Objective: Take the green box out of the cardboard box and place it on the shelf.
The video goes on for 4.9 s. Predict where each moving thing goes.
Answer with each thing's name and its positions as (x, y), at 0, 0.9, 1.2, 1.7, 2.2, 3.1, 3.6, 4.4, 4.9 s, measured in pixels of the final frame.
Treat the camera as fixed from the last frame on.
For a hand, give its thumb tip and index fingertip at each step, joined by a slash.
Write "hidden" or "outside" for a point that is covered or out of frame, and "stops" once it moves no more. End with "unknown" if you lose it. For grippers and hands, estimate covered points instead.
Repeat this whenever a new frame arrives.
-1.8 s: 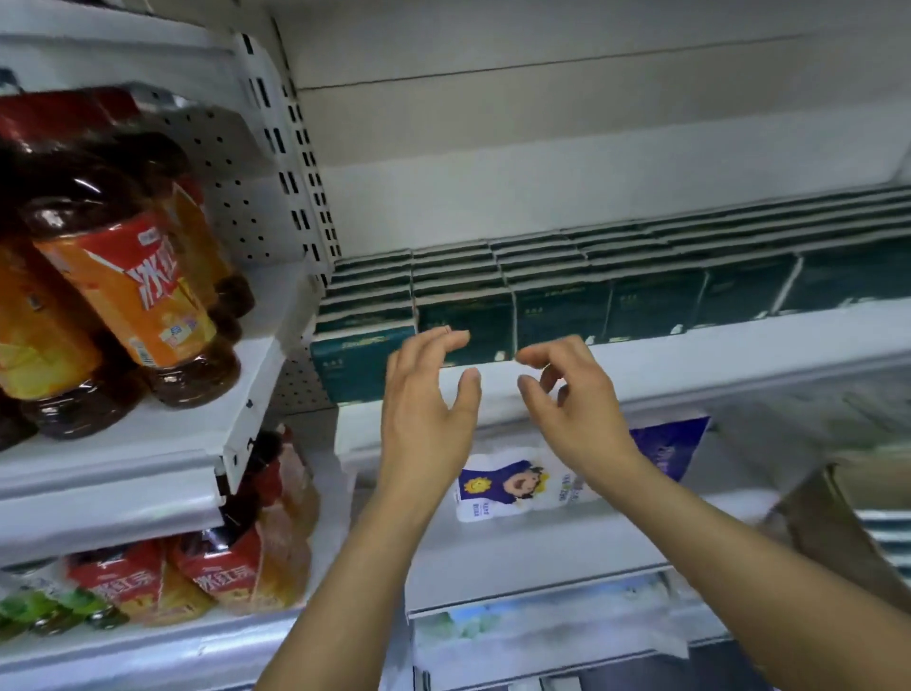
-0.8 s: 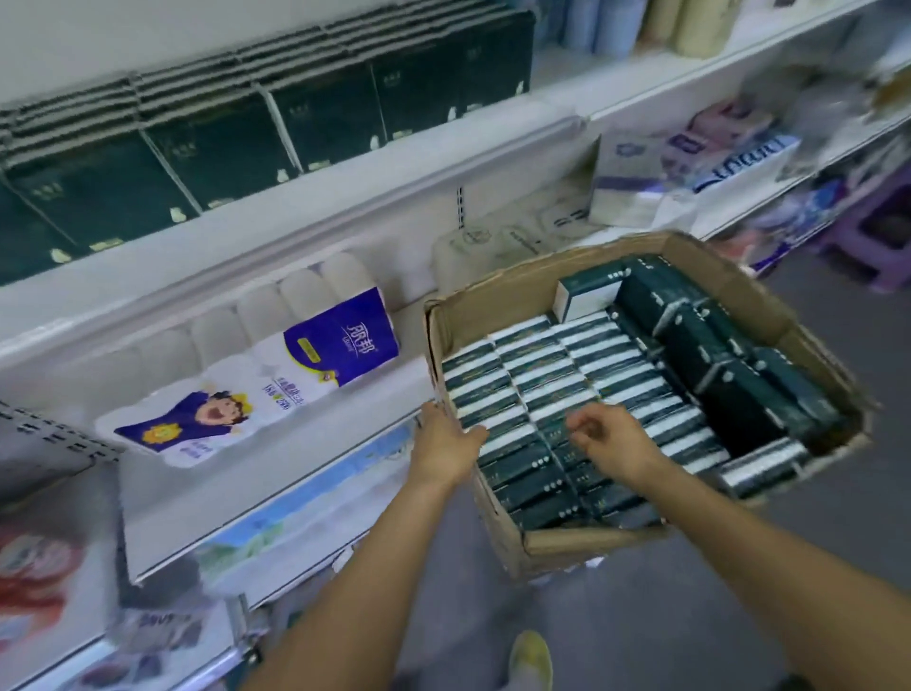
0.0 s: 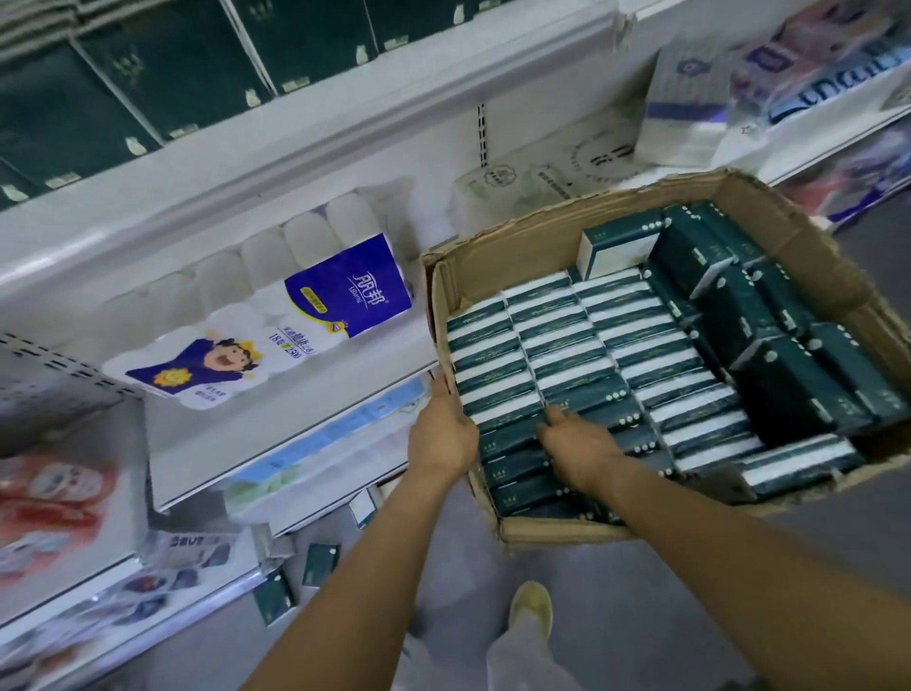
green tissue box: (515, 464) (523, 363) (428, 296) (199, 269) outside outside stops
left hand: (457, 418)/(449, 369) (436, 352)/(430, 344) (384, 302)/(379, 297) (120, 305)/(88, 261) outside outside (153, 287)/(161, 262) (476, 381)/(454, 338) (461, 391)/(433, 350)
right hand: (569, 452)/(546, 434) (567, 362)/(563, 358) (487, 340)/(469, 319) (238, 250)/(244, 223) outside outside (206, 199)/(184, 193) (541, 434)/(529, 418) (533, 439)/(538, 417)

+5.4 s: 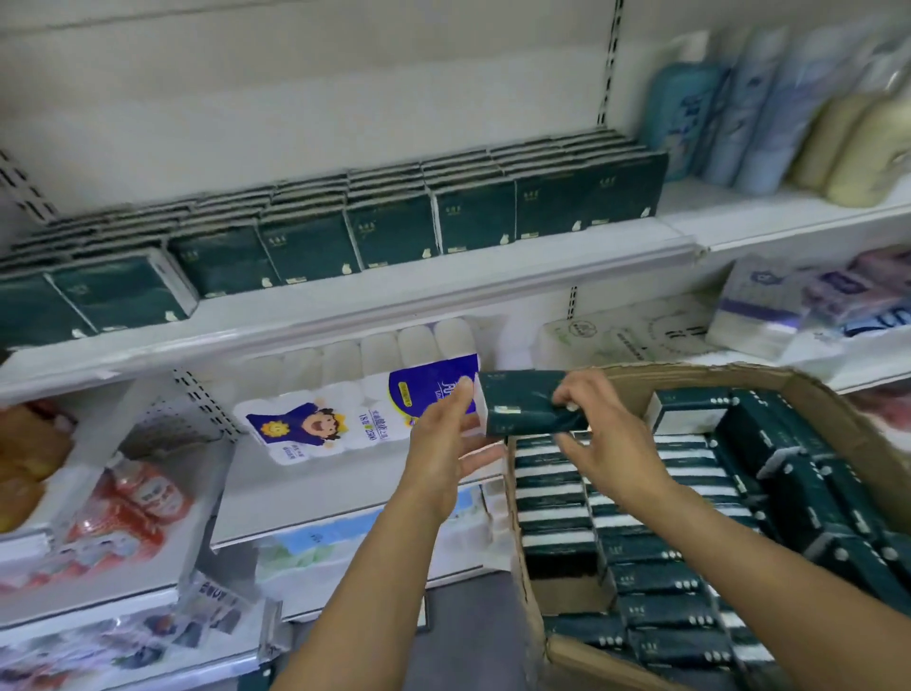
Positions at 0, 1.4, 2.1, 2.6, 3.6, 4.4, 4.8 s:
green tissue box: (530, 402) (223, 275) (216, 275) stops
green tissue box: (559, 553) (559, 553) (559, 553) (559, 553) (550, 550) (596, 477) (554, 388)
left hand: (474, 385)/(479, 396) (152, 282)/(121, 218) (175, 263)/(178, 229) (447, 350)/(449, 324) (514, 481)/(507, 452) (528, 476)/(518, 464) (443, 406)/(439, 389)
right hand: (553, 439)/(553, 405) (241, 265)/(250, 257) (263, 257)/(269, 249) (493, 301)/(489, 292) (577, 562)/(565, 532) (615, 465)/(617, 450) (579, 377)/(589, 364)

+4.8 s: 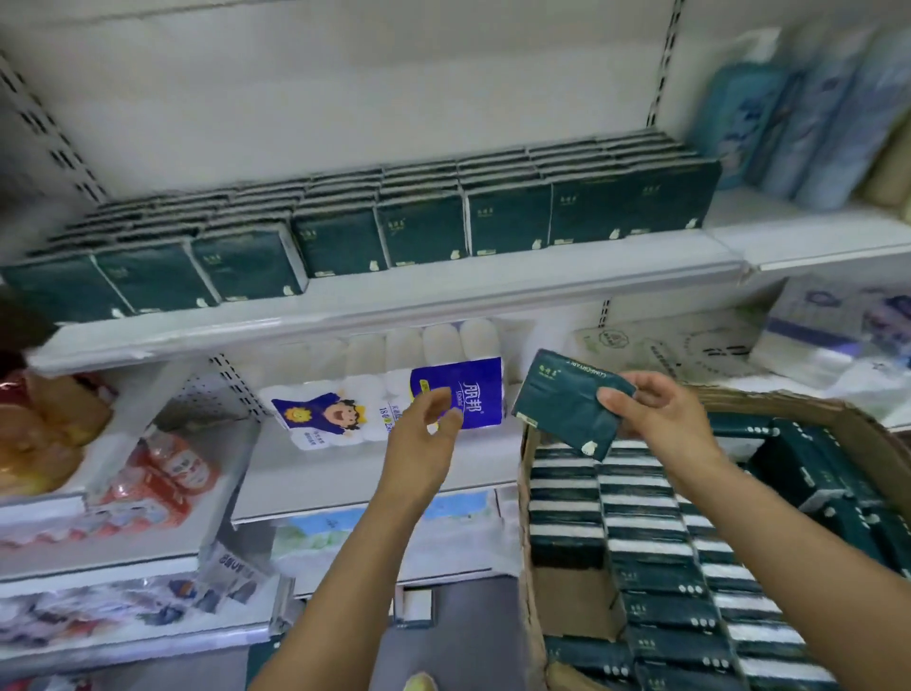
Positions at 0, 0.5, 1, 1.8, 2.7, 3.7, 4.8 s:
green tissue box: (572, 403) (376, 251) (323, 250) stops
green tissue box: (565, 543) (565, 543) (565, 543) (565, 543) (559, 536) (594, 486) (430, 236)
left hand: (456, 411)/(454, 394) (287, 276)/(284, 242) (281, 260)/(275, 202) (376, 271)/(395, 247) (541, 493)/(526, 433) (530, 447)/(526, 428) (355, 241)/(346, 198)
right hand: (600, 394)/(612, 380) (414, 248)/(418, 220) (351, 238)/(358, 210) (436, 250)/(427, 237) (585, 541)/(579, 512) (626, 462)/(631, 473) (467, 220)/(460, 201)

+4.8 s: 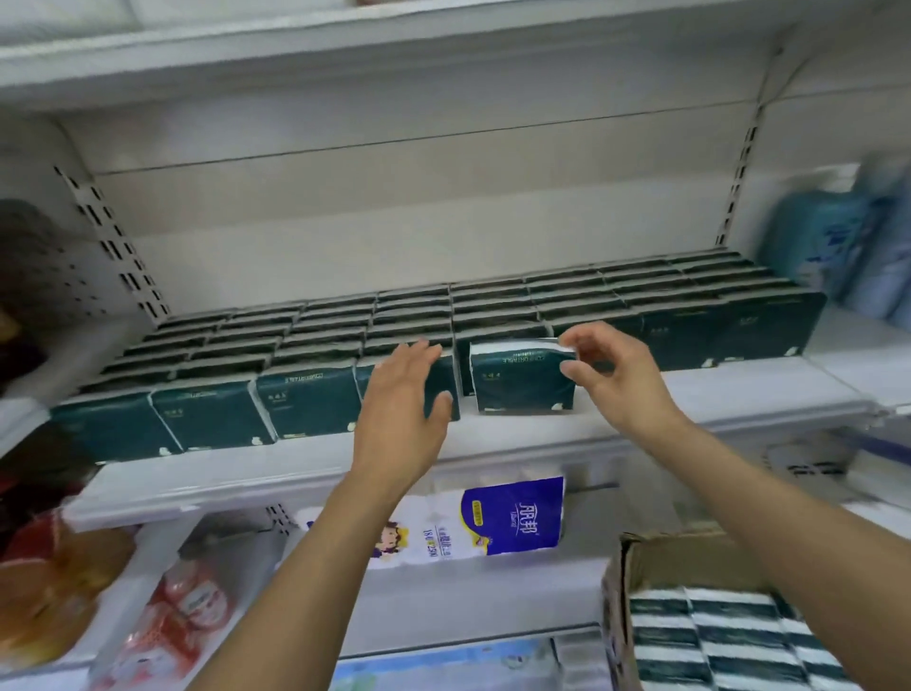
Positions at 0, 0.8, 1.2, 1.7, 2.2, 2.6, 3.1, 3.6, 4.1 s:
green tissue box: (522, 379) (501, 380) stops
green tissue box: (669, 663) (669, 663) (669, 663) outside outside outside (739, 652) (710, 451) (605, 367)
left hand: (445, 388)/(435, 341) (495, 401)/(503, 363) (613, 564)/(608, 527) (632, 654)/(617, 607) (622, 664)/(615, 615) (623, 667)/(616, 614) (647, 670)/(619, 616) (591, 462)/(591, 418) (530, 386)/(527, 340)
right hand: (566, 365)/(561, 347) (582, 381)/(579, 355) (690, 527)/(683, 517) outside/(687, 672) outside/(680, 690) (709, 673)/(709, 660) (778, 635)/(775, 605) (764, 447)/(775, 421) (646, 351)/(643, 334)

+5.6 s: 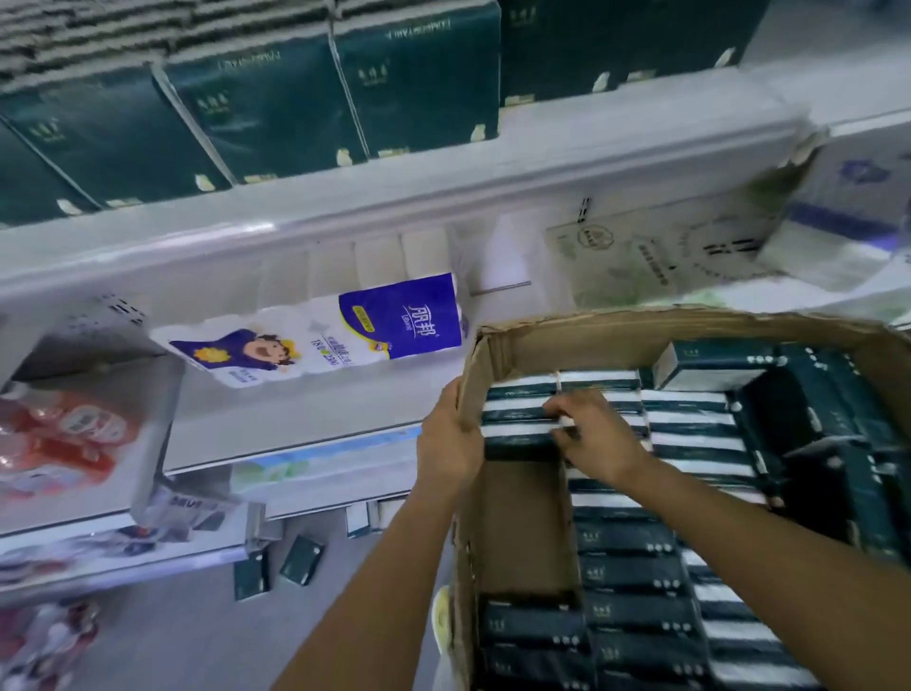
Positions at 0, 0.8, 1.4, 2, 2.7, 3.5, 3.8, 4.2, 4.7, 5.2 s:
green tissue box: (520, 440) (517, 446) (567, 383) (624, 19) (573, 62) stops
green tissue box: (517, 410) (517, 410) (517, 410) (517, 410) (517, 410) (523, 412) (511, 418) (526, 464) (552, 398) (664, 254)
left hand: (479, 411)/(472, 378) (475, 412)/(469, 380) (490, 359)/(469, 330) (469, 82)/(473, 28) (463, 77)/(457, 31) (495, 389)/(475, 356) (483, 394)/(473, 355) (474, 404)/(469, 355) (490, 370)/(478, 358) (553, 248)/(561, 195)
right hand: (554, 429)/(545, 411) (538, 447)/(537, 425) (606, 382)/(610, 359) (695, 5)/outside (618, 14)/outside (548, 411)/(542, 391) (536, 423)/(530, 389) (550, 444)/(531, 436) (577, 403)/(577, 384) (720, 248)/(707, 204)

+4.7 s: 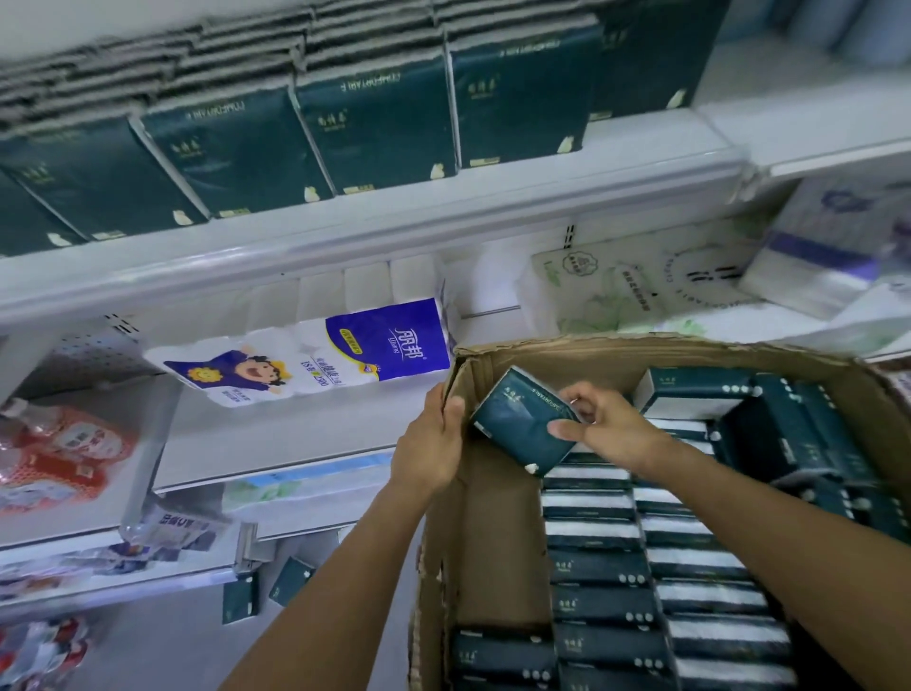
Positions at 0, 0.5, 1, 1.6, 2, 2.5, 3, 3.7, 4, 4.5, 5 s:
green tissue box: (527, 420) (621, 279) (711, 53) (672, 63) (673, 77) stops
green tissue box: (504, 657) (504, 657) (504, 657) (504, 657) (504, 657) (504, 657) (497, 658) (531, 569) (509, 509) (405, 472) (224, 413)
left hand: (460, 392)/(452, 379) (499, 277)/(508, 227) (522, 119)/(539, 68) (523, 99)/(551, 51) (535, 266)/(576, 238) (449, 567)/(440, 480) (443, 596)/(430, 503) (438, 568)/(420, 513) (396, 499)/(411, 479) (334, 500)/(309, 437) (25, 459)/outside
right hand: (548, 426)/(551, 407) (664, 279)/(651, 236) (749, 38)/outside (709, 47)/outside (678, 204)/(655, 184) (575, 536)/(558, 527) (533, 662)/(518, 621) (565, 565)/(571, 533) (549, 548)/(548, 513) (525, 429)/(484, 441) (276, 414)/(283, 385)

